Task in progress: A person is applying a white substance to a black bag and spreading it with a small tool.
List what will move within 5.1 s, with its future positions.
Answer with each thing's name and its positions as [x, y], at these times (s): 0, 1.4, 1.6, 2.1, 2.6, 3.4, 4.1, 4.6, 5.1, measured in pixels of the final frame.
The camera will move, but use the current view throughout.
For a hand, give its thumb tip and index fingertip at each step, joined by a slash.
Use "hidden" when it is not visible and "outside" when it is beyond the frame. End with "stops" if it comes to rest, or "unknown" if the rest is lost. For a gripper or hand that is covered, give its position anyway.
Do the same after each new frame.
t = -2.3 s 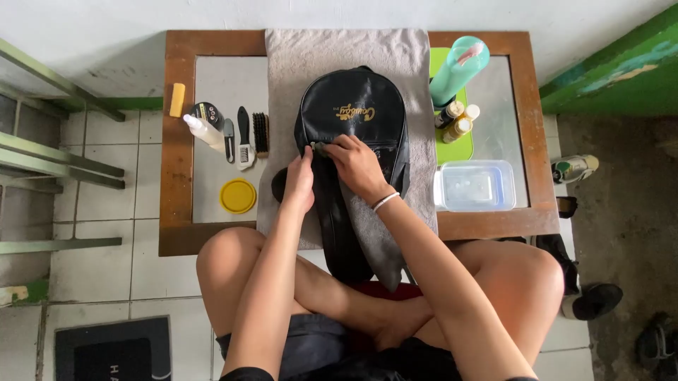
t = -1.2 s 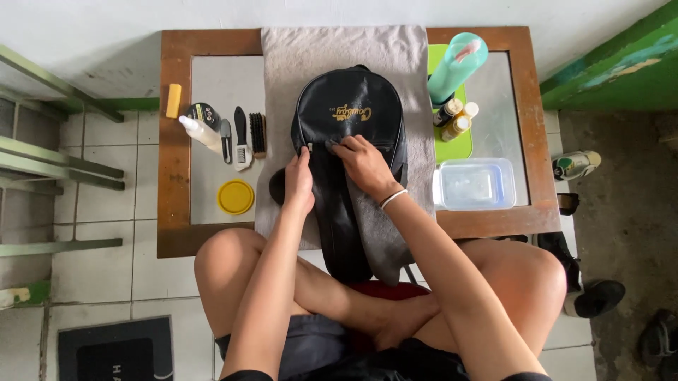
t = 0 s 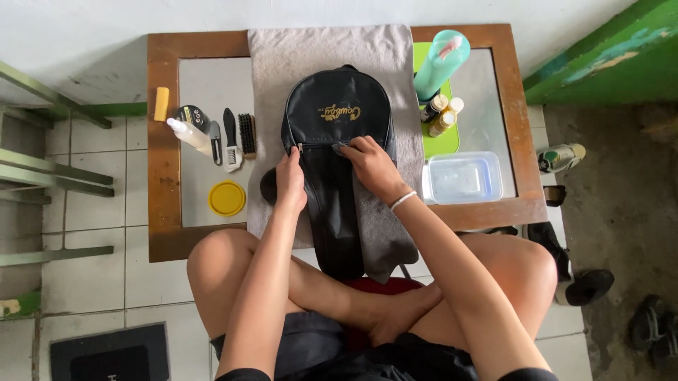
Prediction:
gray cloth: [382, 228] [389, 230] [386, 231] [384, 225] [376, 228] [366, 198] [366, 200] [370, 191] [354, 191]
left hand: [296, 142]/[297, 142] [295, 143]/[296, 141] [297, 141]/[297, 140] [296, 137]/[293, 138] [296, 139]/[294, 140] [292, 134]/[284, 118] [291, 133]/[285, 116] [291, 132]/[286, 117] [306, 138]/[294, 120]
right hand: [347, 153]/[342, 150] [378, 151]/[378, 153] [365, 152]/[367, 152] [380, 150]/[382, 147] [347, 186]/[344, 187] [367, 98]/[368, 94] [362, 104]/[365, 103] [309, 135]/[307, 133] [365, 165]/[352, 138]

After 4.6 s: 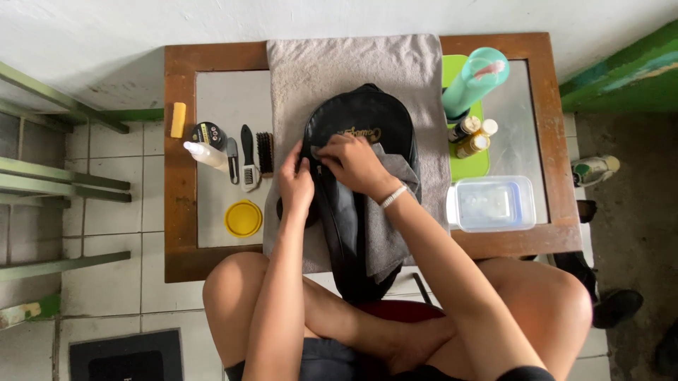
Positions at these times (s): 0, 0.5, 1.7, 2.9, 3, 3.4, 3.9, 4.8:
gray cloth: [387, 220] [371, 223] [292, 213] [218, 236] [216, 242] stops
clear-handled toothbrush: hidden hidden hidden hidden hidden [521, 68] [497, 58] [518, 70]
left hand: [304, 158]/[299, 139] [320, 171]/[308, 153] [275, 216]/[270, 197] [211, 226]/[181, 214] [253, 214]/[233, 199] [341, 211]/[313, 189] [340, 200]/[314, 179] [334, 202]/[308, 180]
right hand: [323, 161]/[321, 159] [382, 196]/[369, 167] [343, 245]/[344, 212] [421, 198]/[416, 187] [460, 169]/[457, 163] [529, 77]/[533, 65] [511, 63]/[510, 57] [544, 52]/[537, 55]

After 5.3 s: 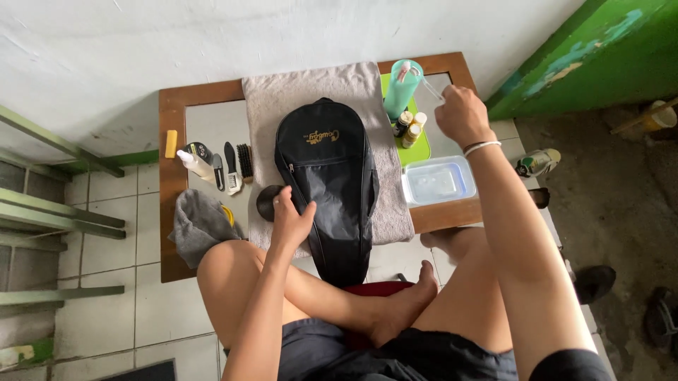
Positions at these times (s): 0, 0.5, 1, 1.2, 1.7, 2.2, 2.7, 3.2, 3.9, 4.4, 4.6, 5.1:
black bag with gold logo: [329, 182] [329, 169] [322, 158] [324, 161] [321, 161] [321, 154] stops
clear-handled toothbrush: [432, 90] [458, 69] [358, 187] [338, 196] [355, 168] [324, 190] [324, 191] [325, 192] [321, 195] [332, 189] [332, 191] [342, 187]
left hand: [313, 205]/[289, 189] [322, 211]/[316, 213] [308, 193]/[309, 188] [310, 192]/[304, 183] [300, 179]/[292, 182] [289, 171]/[288, 181] [289, 175]/[288, 182] [288, 170]/[289, 178] [288, 175]/[289, 183] stops
right hand: [446, 108]/[446, 101] [472, 99]/[461, 100] [386, 210]/[369, 212] [362, 215]/[348, 219] [374, 185]/[369, 190] [345, 198]/[335, 189] [342, 199]/[339, 198] [343, 198]/[340, 201] [340, 199]/[336, 203] [350, 197]/[346, 198] [351, 198]/[347, 199] [360, 195]/[357, 196]

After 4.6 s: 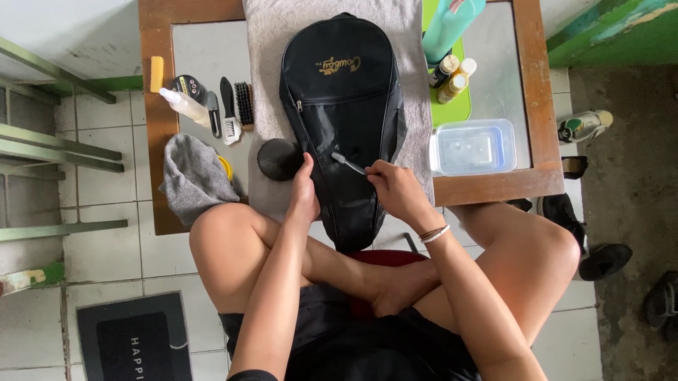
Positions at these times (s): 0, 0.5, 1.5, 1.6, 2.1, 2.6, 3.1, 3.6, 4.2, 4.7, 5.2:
black bag with gold logo: [342, 122] [341, 121] [340, 124] [340, 123] [340, 143] [342, 135] [341, 133] stops
clear-handled toothbrush: [352, 165] [363, 161] [391, 153] [392, 151] [393, 162] [392, 159] [377, 165] [355, 173] [339, 179] [343, 181] [346, 181]
left hand: [307, 142]/[306, 149] [307, 145]/[305, 152] [305, 147]/[308, 150] [304, 147]/[307, 154] [338, 164]/[329, 167] [316, 150]/[320, 163] [313, 151]/[316, 164] [312, 150]/[313, 160] [308, 154]/[313, 166] [307, 156]/[312, 166] [302, 159]/[310, 167]
right hand: [372, 174]/[367, 176] [382, 172]/[379, 173] [413, 164]/[410, 163] [415, 162]/[412, 159] [415, 169]/[410, 167] [413, 169]/[411, 166] [396, 173]/[395, 171] [377, 181]/[375, 180] [362, 190]/[357, 189] [366, 189]/[364, 189] [367, 188]/[367, 190]

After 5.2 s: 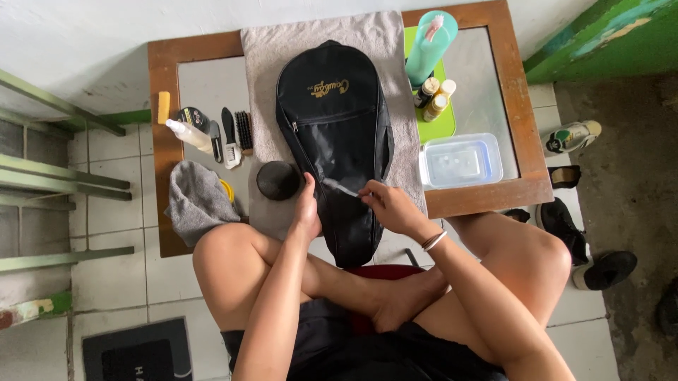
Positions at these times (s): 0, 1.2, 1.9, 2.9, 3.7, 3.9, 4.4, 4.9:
clear-handled toothbrush: [344, 189] [363, 178] [369, 179] [453, 180] [464, 174] [455, 172] [459, 165] [441, 183]
left hand: [304, 172]/[312, 180] [307, 166]/[314, 176] [307, 159]/[312, 172] [305, 162]/[319, 169] [305, 163]/[320, 165] [304, 163]/[320, 165] [301, 162]/[307, 167] [305, 157]/[305, 166]
right hand: [365, 194]/[364, 197] [381, 186]/[379, 185] [389, 184]/[387, 184] [462, 179]/[464, 180] [476, 176]/[479, 176] [471, 179]/[473, 180] [474, 176]/[475, 180] [456, 176]/[451, 184]

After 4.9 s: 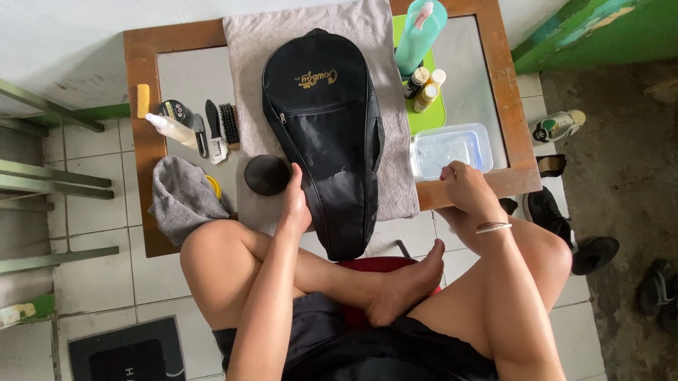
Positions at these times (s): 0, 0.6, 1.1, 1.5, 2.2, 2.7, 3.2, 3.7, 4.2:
clear-handled toothbrush: [433, 176] [332, 165] [332, 173] [335, 167] [332, 171] [342, 168] [344, 169] [349, 172] [360, 163]
right hand: [449, 168]/[444, 176] [356, 172]/[345, 163] [353, 178]/[346, 175] [355, 175]/[349, 173] [352, 177]/[346, 178] [360, 177]/[353, 178] [364, 175]/[361, 178] [371, 174]/[366, 180] [379, 167]/[377, 172]

